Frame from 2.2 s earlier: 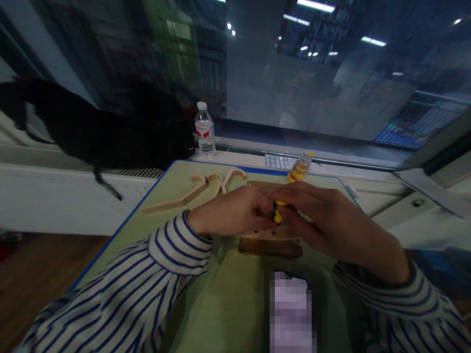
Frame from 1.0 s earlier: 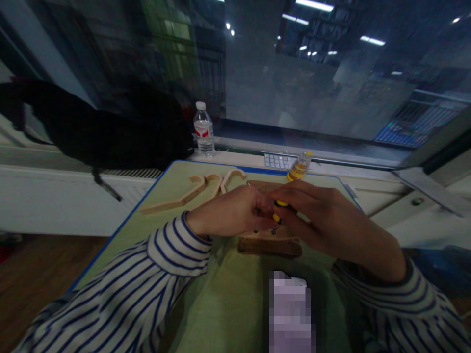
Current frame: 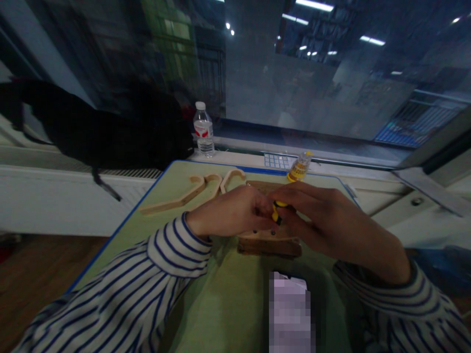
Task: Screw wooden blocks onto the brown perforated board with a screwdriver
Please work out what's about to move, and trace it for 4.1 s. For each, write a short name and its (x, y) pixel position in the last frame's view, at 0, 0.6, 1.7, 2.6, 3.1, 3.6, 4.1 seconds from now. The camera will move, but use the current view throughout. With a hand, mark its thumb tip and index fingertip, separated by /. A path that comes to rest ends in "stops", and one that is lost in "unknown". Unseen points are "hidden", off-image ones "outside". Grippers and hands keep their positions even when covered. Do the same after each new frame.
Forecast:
yellow and black screwdriver: (279, 212) (280, 212) (288, 216) (300, 219) stops
left hand: (277, 225)/(271, 228) (276, 225)/(271, 231) (252, 242)/(253, 213) (249, 244)/(254, 225) stops
right hand: (281, 220)/(265, 203) (279, 215)/(267, 203) (289, 229)/(280, 197) (296, 228)/(296, 206) (295, 228)/(297, 212) stops

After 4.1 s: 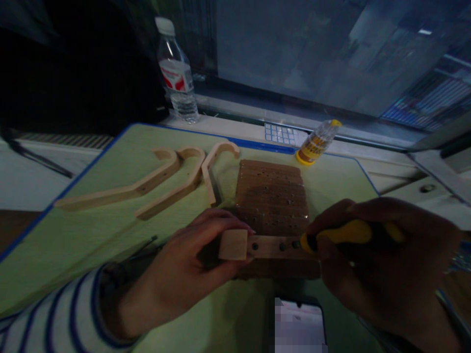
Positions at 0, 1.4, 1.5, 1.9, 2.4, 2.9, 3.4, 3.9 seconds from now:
yellow and black screwdriver: (336, 235) (303, 228) (298, 223) (294, 219) (299, 223) (304, 222) stops
left hand: (241, 256)/(250, 232) (256, 259)/(261, 234) (248, 252)/(257, 232) (292, 253)/(286, 238) (294, 252)/(293, 249) (298, 243)/(286, 246) (297, 244)/(289, 249) (303, 245)/(293, 256)
right hand: (325, 247)/(343, 233) (307, 239)/(293, 201) (302, 234)/(289, 203) (306, 234)/(285, 195) (307, 237)/(277, 207) (320, 245)/(278, 205) (310, 245)/(282, 221) (307, 243)/(280, 217)

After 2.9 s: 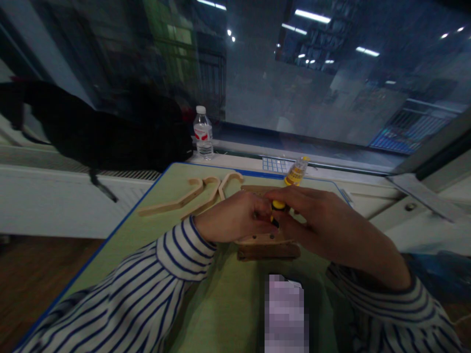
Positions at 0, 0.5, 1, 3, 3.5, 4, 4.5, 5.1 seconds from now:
right hand: (276, 214)/(261, 202) (273, 215)/(264, 210) (272, 215)/(263, 210) (277, 218)/(268, 212) (276, 219)/(267, 208) (275, 219)/(264, 205) (274, 217)/(270, 213) (274, 219)/(265, 206)

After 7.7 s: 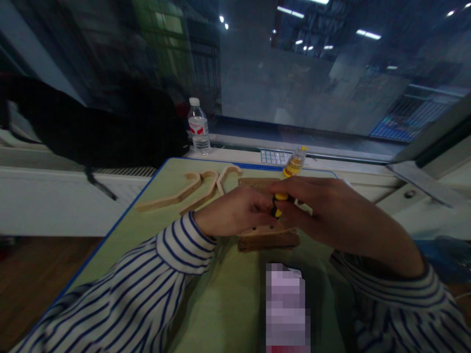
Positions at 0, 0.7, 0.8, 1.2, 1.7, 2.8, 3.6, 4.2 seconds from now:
left hand: (277, 222)/(272, 227) (278, 223)/(281, 227) (279, 224)/(278, 227) (277, 222)/(275, 226) (276, 221)/(278, 226) (278, 221)/(277, 227) (270, 234)/(272, 225) (248, 239)/(247, 204)

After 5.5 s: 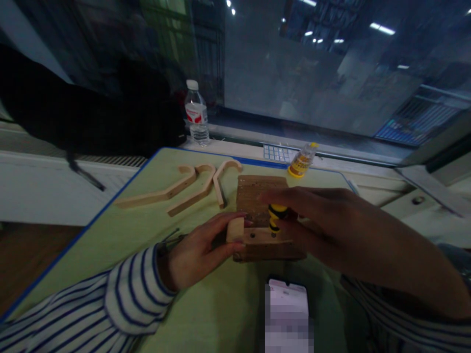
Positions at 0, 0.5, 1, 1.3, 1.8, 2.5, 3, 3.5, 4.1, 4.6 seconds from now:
yellow and black screwdriver: (276, 215) (274, 214) (269, 214) (269, 212) (271, 211) (274, 210) (274, 211) (271, 212) (280, 216) (286, 219)
left hand: (243, 244)/(246, 218) (243, 245)/(246, 216) (244, 246)/(246, 217) (244, 244)/(247, 216) (244, 244)/(247, 217) (244, 245)/(246, 217) (244, 245)/(247, 216) (243, 244)/(246, 217) (244, 241)/(248, 210) (267, 230)/(275, 232)
right hand: (282, 225)/(262, 207) (272, 226)/(257, 209) (271, 226)/(248, 200) (269, 227)/(248, 201) (266, 223)/(249, 193) (271, 221)/(253, 196) (271, 223)/(255, 199) (271, 227)/(251, 192) (284, 219)/(263, 197) (294, 217)/(270, 211)

